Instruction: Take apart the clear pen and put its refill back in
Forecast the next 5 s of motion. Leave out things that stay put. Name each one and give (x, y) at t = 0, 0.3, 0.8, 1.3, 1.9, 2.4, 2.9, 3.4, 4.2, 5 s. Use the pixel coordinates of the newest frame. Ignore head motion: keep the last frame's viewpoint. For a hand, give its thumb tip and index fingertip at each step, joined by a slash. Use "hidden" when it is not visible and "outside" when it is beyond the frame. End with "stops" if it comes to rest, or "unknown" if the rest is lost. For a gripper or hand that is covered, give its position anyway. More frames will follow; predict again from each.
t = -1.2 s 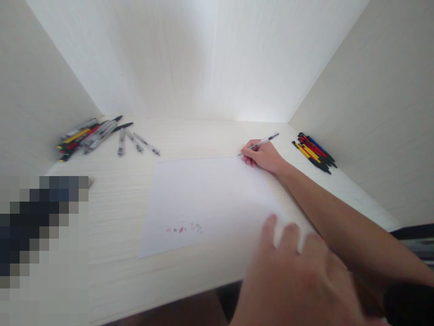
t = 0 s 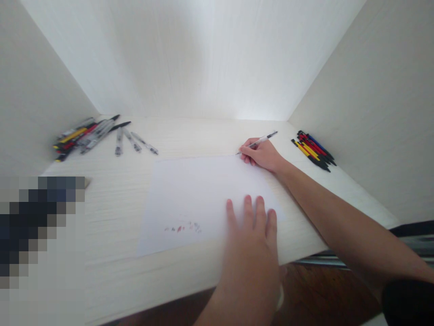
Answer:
clear pen barrel: (261, 140) (261, 140) (257, 142) (237, 191) (236, 191) (240, 201) (242, 183) (265, 145) (261, 142) (260, 142)
left hand: (286, 264)/(272, 211) (285, 266)/(272, 212) (287, 262)/(273, 210) (284, 261)/(271, 207) (285, 264)/(271, 211) (283, 263)/(271, 208) (282, 254)/(279, 209) (288, 258)/(272, 206) (287, 255)/(272, 205) (286, 246)/(273, 206)
right hand: (240, 149)/(242, 154) (241, 150)/(243, 154) (234, 149)/(232, 146) (213, 213)/(210, 214) (211, 212)/(209, 214) (218, 218)/(209, 219) (215, 199)/(212, 201) (238, 150)/(238, 151) (240, 149)/(243, 154) (240, 149)/(242, 155)

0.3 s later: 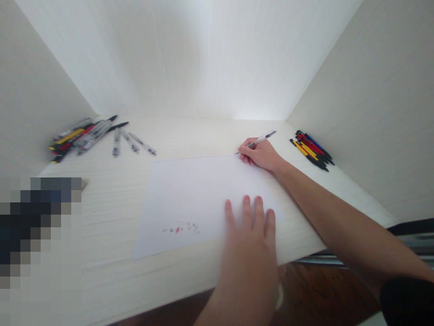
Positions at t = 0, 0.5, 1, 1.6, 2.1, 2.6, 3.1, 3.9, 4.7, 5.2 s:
clear pen barrel: (260, 140) (255, 142) (236, 192) (234, 192) (238, 202) (241, 183) (264, 145) (259, 142) stops
left hand: (284, 266)/(271, 212) (286, 262)/(271, 210) (283, 261)/(270, 207) (284, 264)/(270, 211) (283, 263)/(269, 208) (281, 254)/(277, 209) (287, 257)/(271, 206) (286, 255)/(271, 205) (285, 246)/(271, 206) (287, 254)/(271, 206)
right hand: (239, 150)/(241, 154) (233, 149)/(230, 147) (211, 214)/(208, 214) (210, 213)/(207, 214) (216, 219)/(207, 220) (214, 199)/(210, 202) (237, 150)/(236, 151) (239, 149)/(241, 154) stops

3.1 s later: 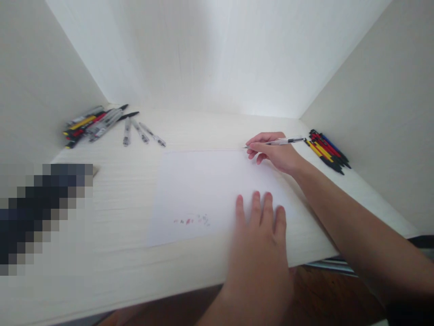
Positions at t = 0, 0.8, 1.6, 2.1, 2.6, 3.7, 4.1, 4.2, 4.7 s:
left hand: (294, 260)/(281, 207) (294, 258)/(280, 206) (293, 248)/(281, 206) (294, 257)/(281, 206) (297, 257)/(281, 206) (294, 258)/(281, 206) (294, 255)/(281, 207) (294, 259)/(281, 207) (295, 259)/(281, 206)

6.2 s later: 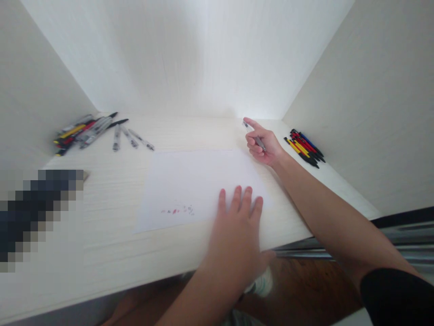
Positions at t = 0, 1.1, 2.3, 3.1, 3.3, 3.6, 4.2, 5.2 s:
clear pen barrel: (256, 137) (257, 138) (230, 158) (243, 164) (245, 163) (243, 160) (219, 158) (212, 163)
left hand: (272, 252)/(261, 197) (283, 235)/(263, 195) (237, 175)/(236, 197) (241, 180)/(234, 204) (243, 183)/(234, 204) (235, 174)/(231, 200) (196, 172)/(192, 176) (186, 167)/(181, 180)
right hand: (248, 136)/(244, 119) (254, 138)/(249, 126) (220, 138)/(217, 142) (249, 114)/(256, 141) (253, 117)/(258, 140) (250, 116)/(255, 138) (220, 146)/(224, 155) (213, 159)/(215, 164)

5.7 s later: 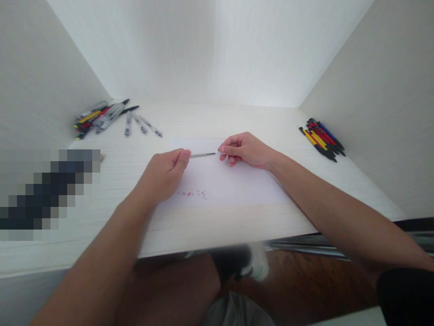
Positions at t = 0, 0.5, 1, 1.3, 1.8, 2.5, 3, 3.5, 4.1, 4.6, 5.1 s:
left hand: (190, 152)/(179, 170) (186, 149)/(181, 169) (186, 149)/(181, 168) (186, 150)/(185, 168) (186, 151)/(187, 165) (186, 151)/(188, 166) (185, 150)/(187, 165) (185, 150)/(188, 165) (185, 150)/(188, 165) (182, 146)/(185, 164) (186, 154)/(191, 156)
right hand: (219, 151)/(220, 154) (219, 142)/(223, 155) (219, 150)/(222, 153) (219, 141)/(219, 152) (219, 147)/(219, 151) (224, 154)/(224, 145) (217, 153)/(217, 150) (218, 150)/(220, 146) (220, 151)/(222, 147) (220, 150)/(227, 142) (219, 146)/(220, 152)

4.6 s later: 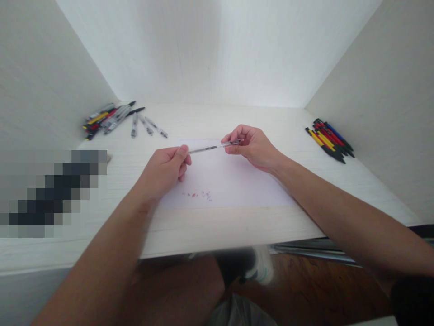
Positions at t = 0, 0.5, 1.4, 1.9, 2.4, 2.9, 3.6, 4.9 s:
clear pen barrel: (222, 146) (224, 151) (223, 151) (222, 155) (227, 149) (232, 147) (232, 147) (231, 152)
clear pen front grip section: hidden (202, 151) (203, 154) (202, 158) (200, 153) (188, 147) hidden hidden
left hand: (186, 147)/(190, 165) (190, 155)/(195, 157) (199, 160)/(196, 152) (198, 161)/(197, 156) (193, 153)/(193, 165) (185, 144)/(184, 154) (159, 137)/(159, 139) (195, 158)/(197, 157)
right hand: (225, 151)/(232, 143) (223, 147)/(224, 153) (221, 158)/(223, 152) (219, 154)/(221, 161) (220, 151)/(219, 151) (223, 151)/(222, 148) (224, 151)/(223, 147) (220, 158)/(219, 153)

